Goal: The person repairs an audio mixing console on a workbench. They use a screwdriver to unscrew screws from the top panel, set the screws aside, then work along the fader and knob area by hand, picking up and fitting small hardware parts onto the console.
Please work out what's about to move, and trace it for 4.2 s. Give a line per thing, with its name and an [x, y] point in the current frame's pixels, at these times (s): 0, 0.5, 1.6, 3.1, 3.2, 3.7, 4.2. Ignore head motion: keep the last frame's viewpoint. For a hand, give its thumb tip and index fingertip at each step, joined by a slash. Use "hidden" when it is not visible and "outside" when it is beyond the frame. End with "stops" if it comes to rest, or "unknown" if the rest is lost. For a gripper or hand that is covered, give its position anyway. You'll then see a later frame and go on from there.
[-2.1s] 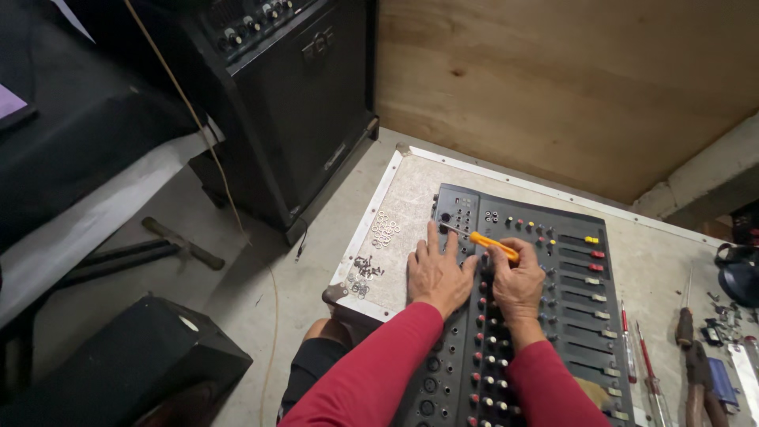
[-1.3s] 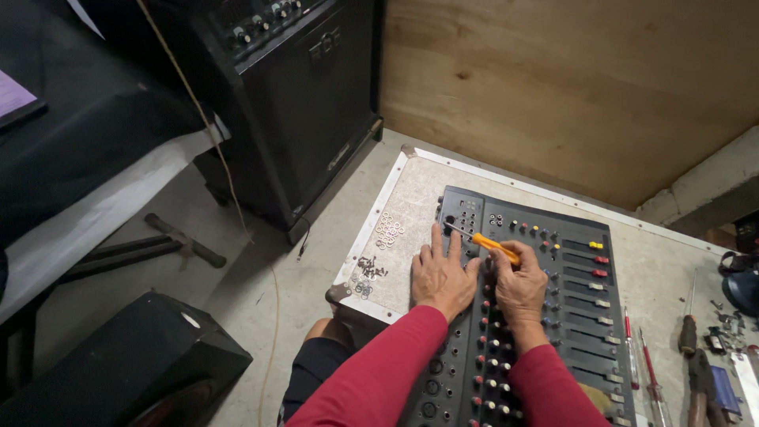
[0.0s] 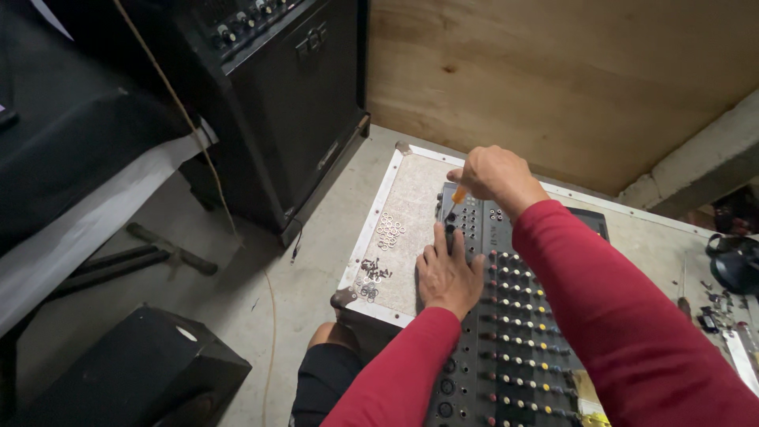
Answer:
left hand: [478, 258]/[454, 231] [480, 258]/[455, 232] [479, 259]/[468, 241] [479, 263]/[466, 244] [478, 263]/[465, 244] [474, 265]/[462, 245] [476, 266]/[464, 251]
right hand: [446, 176]/[473, 180] [452, 184]/[448, 186] [461, 189]/[452, 190] [451, 185]/[474, 183] [450, 185]/[474, 191] [455, 197]/[466, 186] [451, 183]/[477, 189]

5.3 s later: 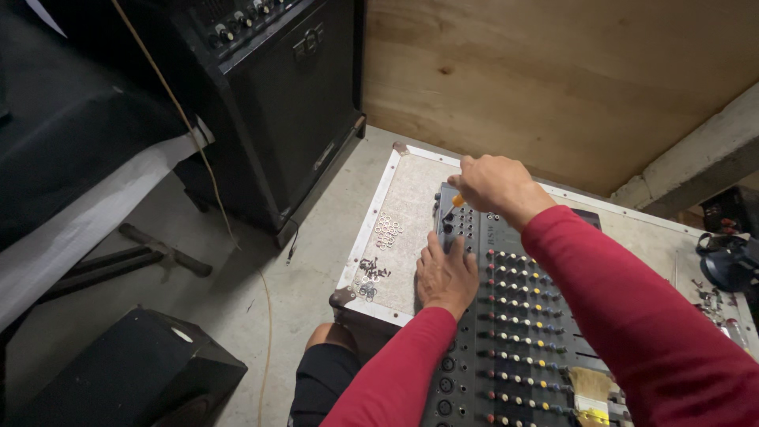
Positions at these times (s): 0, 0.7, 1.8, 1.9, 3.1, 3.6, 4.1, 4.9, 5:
right hand: [451, 179]/[473, 177] [446, 181]/[464, 172] [459, 186]/[455, 180] [459, 183]/[454, 180] [450, 173]/[477, 168] [444, 161]/[471, 178] [461, 187]/[461, 181] [437, 175]/[447, 169] [443, 165]/[453, 153]

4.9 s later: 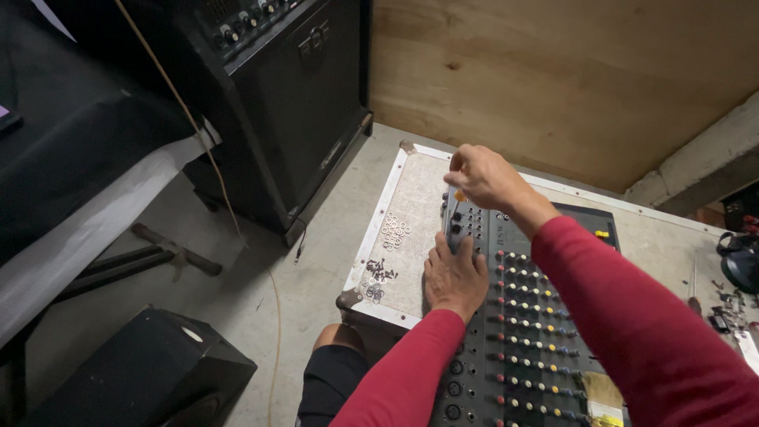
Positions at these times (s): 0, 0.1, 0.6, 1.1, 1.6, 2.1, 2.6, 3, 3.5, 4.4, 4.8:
orange-handled screwdriver: [460, 195] [461, 191] [471, 191] [469, 186] [471, 183] [481, 184] [507, 179] [498, 182] [480, 186] [481, 182] [479, 188]
left hand: [481, 259]/[467, 239] [481, 259]/[468, 239] [480, 258]/[451, 232] [480, 257]/[450, 230] [484, 255]/[453, 228] [482, 255]/[451, 227] [480, 254]/[454, 223] stops
right hand: [444, 175]/[455, 169] [450, 165]/[460, 153] [470, 172]/[481, 146] [452, 201]/[460, 183] [449, 195]/[460, 180] [468, 192]/[478, 171] [492, 179]/[527, 148] [484, 183]/[515, 153] [476, 165]/[499, 155] [488, 166]/[500, 164] [486, 172]/[497, 169]

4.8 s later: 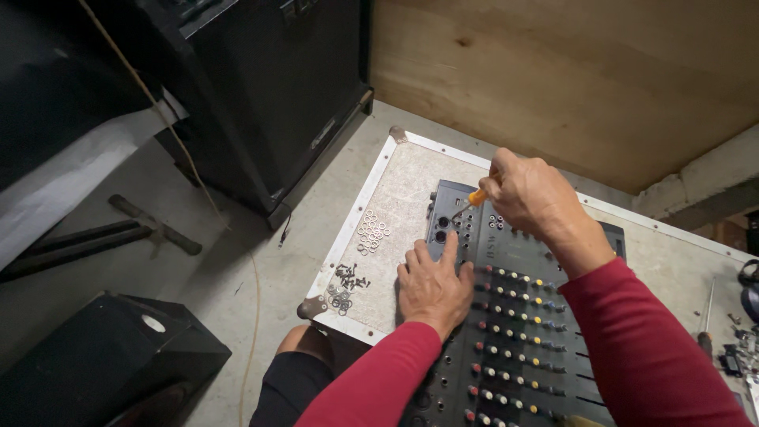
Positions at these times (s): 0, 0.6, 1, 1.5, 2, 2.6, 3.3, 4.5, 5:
orange-handled screwdriver: [477, 197] [461, 203] [458, 200] [465, 198] [470, 197] [459, 197] [469, 188] [482, 186] [510, 222]
right hand: [486, 179]/[499, 176] [460, 191]/[479, 185] [451, 184]/[481, 181] [477, 180]/[481, 178] [464, 174]/[492, 183] [455, 191]/[463, 165] [462, 171]/[476, 144] [479, 188]/[490, 155] [516, 225]/[548, 215]

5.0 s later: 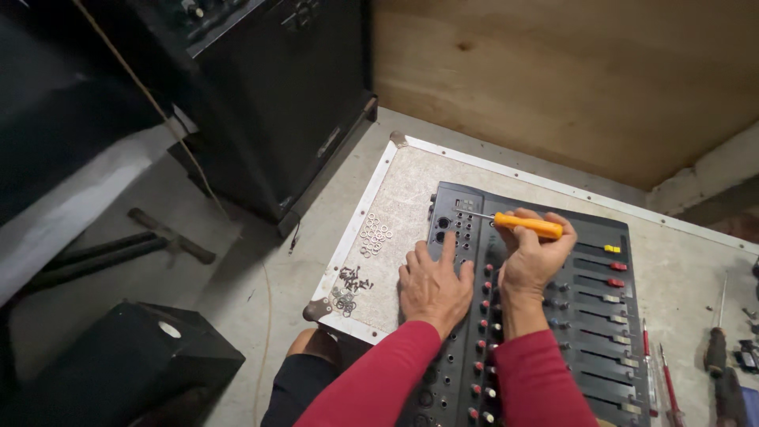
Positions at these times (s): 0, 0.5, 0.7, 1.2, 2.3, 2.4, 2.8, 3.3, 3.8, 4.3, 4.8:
orange-handled screwdriver: [512, 222] [503, 218] [501, 218] [498, 218] [457, 223] [454, 225] [441, 231] [435, 238] [481, 215] [491, 216] [493, 217]
left hand: [468, 265]/[446, 232] [433, 230]/[427, 215] [431, 229]/[431, 220] [434, 222]/[422, 221] [356, 229]/[355, 231] [354, 235]/[352, 235] [358, 262]/[357, 262] [358, 271]/[356, 273] [363, 255]/[363, 253] [432, 219]/[435, 205] [442, 213]/[450, 201]
right hand: [519, 224]/[550, 214] [510, 223]/[540, 213] [508, 223]/[536, 213] [506, 224]/[534, 213] [469, 226]/[491, 199] [463, 227]/[486, 200] [449, 235]/[467, 207] [441, 240]/[453, 212] [488, 216]/[515, 205] [498, 217]/[524, 211] [497, 218]/[524, 211]

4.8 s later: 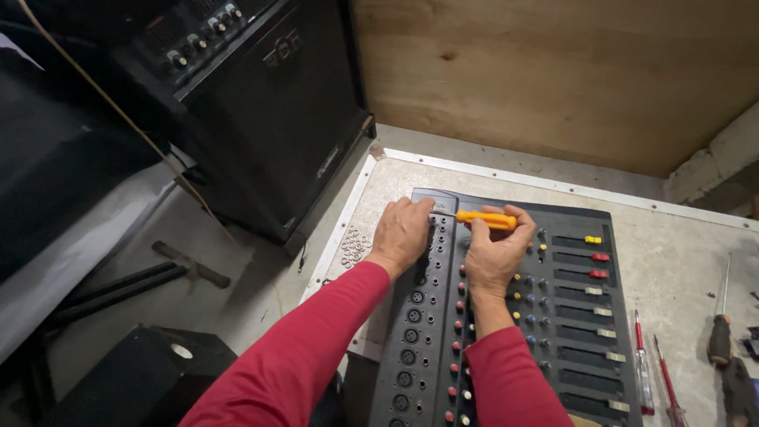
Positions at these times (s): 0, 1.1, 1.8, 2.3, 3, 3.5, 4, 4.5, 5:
orange-handled screwdriver: [473, 217] [475, 216] [471, 219] [467, 218] [438, 201] stops
left hand: [425, 219]/[431, 206] [411, 219]/[404, 214] [430, 241]/[422, 234] [432, 239]/[425, 236] [443, 241]/[434, 236] [451, 240]/[436, 235] [449, 239]/[439, 237] [447, 239]/[437, 235] [450, 244]/[439, 224]
right hand: [477, 218]/[505, 208] [481, 216]/[508, 207] [478, 216]/[507, 197] [476, 217]/[501, 195] [429, 180]/[456, 173] [436, 192]/[444, 180] [437, 192]/[460, 184] [425, 191]/[453, 175] [430, 193]/[454, 182]

